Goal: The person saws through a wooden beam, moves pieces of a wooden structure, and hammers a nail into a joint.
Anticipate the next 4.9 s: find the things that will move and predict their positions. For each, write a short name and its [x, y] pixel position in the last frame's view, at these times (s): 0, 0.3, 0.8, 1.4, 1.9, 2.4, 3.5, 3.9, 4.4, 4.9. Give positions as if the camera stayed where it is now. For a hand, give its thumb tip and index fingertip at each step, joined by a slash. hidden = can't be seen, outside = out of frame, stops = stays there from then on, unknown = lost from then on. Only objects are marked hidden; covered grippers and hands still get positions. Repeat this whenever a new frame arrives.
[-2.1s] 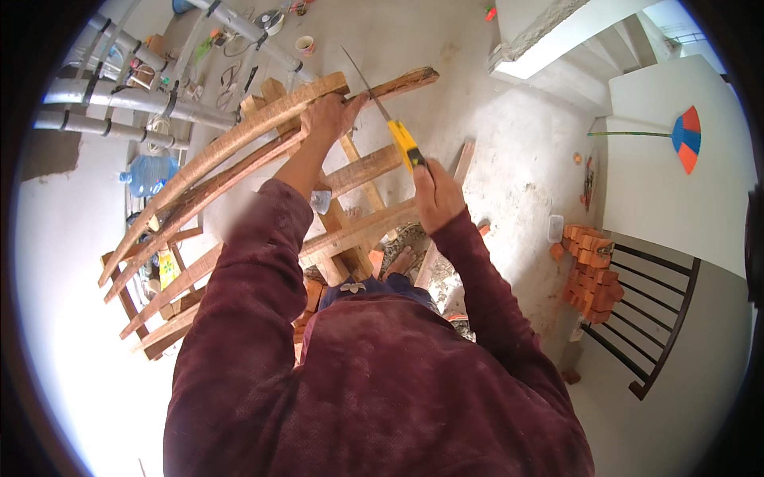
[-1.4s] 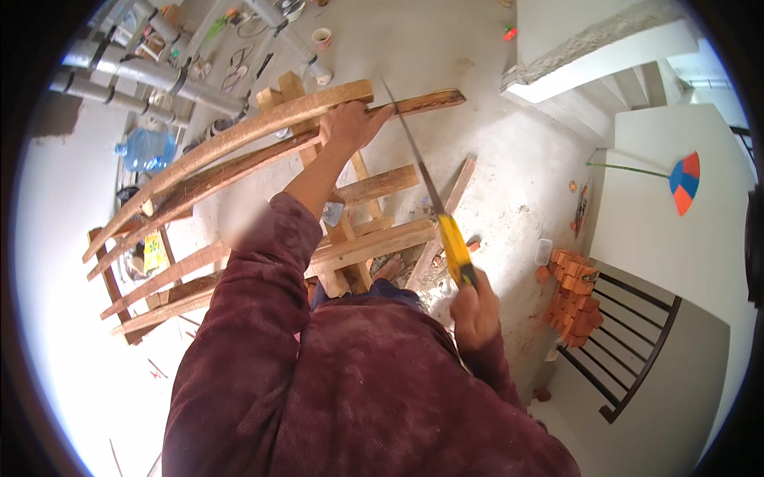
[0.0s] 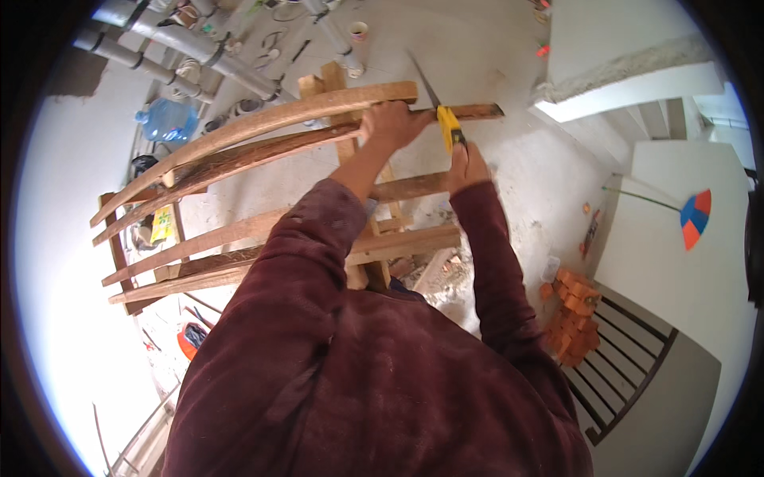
hand saw with yellow handle: [444, 116] [466, 221] [474, 244] [449, 117] [443, 111] [442, 118] [500, 330] [457, 341] [484, 227] [475, 235]
left hand: [434, 116]/[402, 121] [416, 118]/[384, 129] [423, 114]/[392, 126] [438, 119]/[405, 120] [414, 114]/[396, 124] [407, 114]/[391, 125] [412, 74]/[474, 113] [375, 194]/[369, 243] [406, 118]/[394, 110] [392, 75]/[407, 92]
right hand: [461, 158]/[458, 154] [484, 293]/[480, 271] [499, 313]/[488, 295] [469, 155]/[463, 163] [456, 166]/[456, 158] [460, 175]/[458, 172] [489, 380]/[501, 370] [489, 348]/[500, 333] [493, 293]/[483, 277] [487, 306]/[482, 283]

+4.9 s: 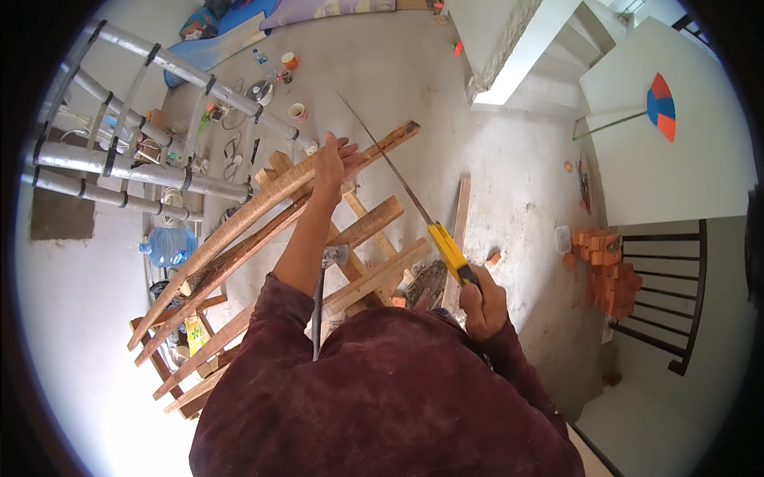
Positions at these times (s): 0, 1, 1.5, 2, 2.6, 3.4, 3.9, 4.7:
hand saw with yellow handle: [433, 228] [422, 209] [434, 233] [417, 210] [425, 216] [380, 164] [383, 154] [445, 228]
left hand: [331, 132]/[352, 140] [357, 162]/[342, 158] [354, 181]/[339, 177] [351, 185]/[340, 183] [351, 185]/[342, 178] [429, 144]/[426, 139] [437, 140]/[434, 137] [430, 143]/[426, 141]
right hand: [466, 283]/[461, 268] [454, 255]/[448, 248] [469, 273]/[462, 268] [451, 252]/[443, 241] [463, 263]/[456, 257] [406, 197]/[407, 197] [401, 185]/[403, 181] [469, 257]/[464, 254]

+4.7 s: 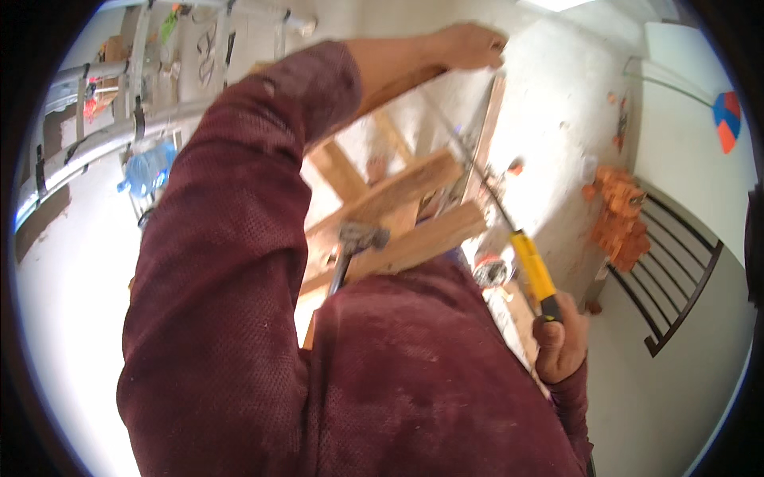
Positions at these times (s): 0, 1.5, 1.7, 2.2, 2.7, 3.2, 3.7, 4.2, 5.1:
hand saw with yellow handle: [518, 238] [425, 77] [420, 76] [441, 109] [428, 78] [433, 81] [469, 156] [512, 225] [579, 60]
hammer with dark handle: [344, 262] [252, 201] [276, 242] stops
short wooden beam end piece: [454, 60] [455, 52] [455, 52] [464, 56] [461, 54] [464, 57] [444, 58] [429, 47] hidden
left hand: [491, 61]/[483, 54] [247, 175]/[230, 183] [253, 145]/[224, 146] [496, 63]/[491, 53] [506, 61]/[498, 54] [496, 59]/[489, 54] [488, 59]/[479, 56] [473, 29]/[471, 30] [282, 389]/[272, 379]
right hand: [543, 308]/[533, 280] [457, 113]/[451, 114] [452, 105]/[451, 102] [474, 175]/[473, 164] [464, 130]/[462, 119] [472, 143]/[471, 143] [522, 227]/[509, 218] [549, 288]/[531, 270] [601, 91]/[589, 95]

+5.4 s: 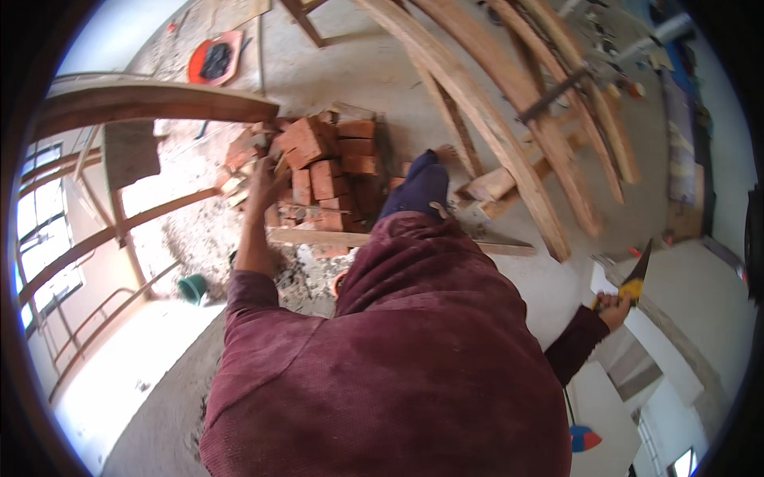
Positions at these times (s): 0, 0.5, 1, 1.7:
hand saw with yellow handle: [634, 283] [581, 320] [407, 276] [425, 284]
long loose wooden plank: [358, 240] [358, 240] [358, 240] [444, 275]
left hand: [287, 173]/[277, 166] [505, 93]/[506, 64] [507, 40]/[499, 30] [527, 62]/[515, 52]
right hand: [626, 297]/[620, 295] [542, 307]/[554, 312] [390, 252]/[394, 270] [402, 268]/[412, 279]

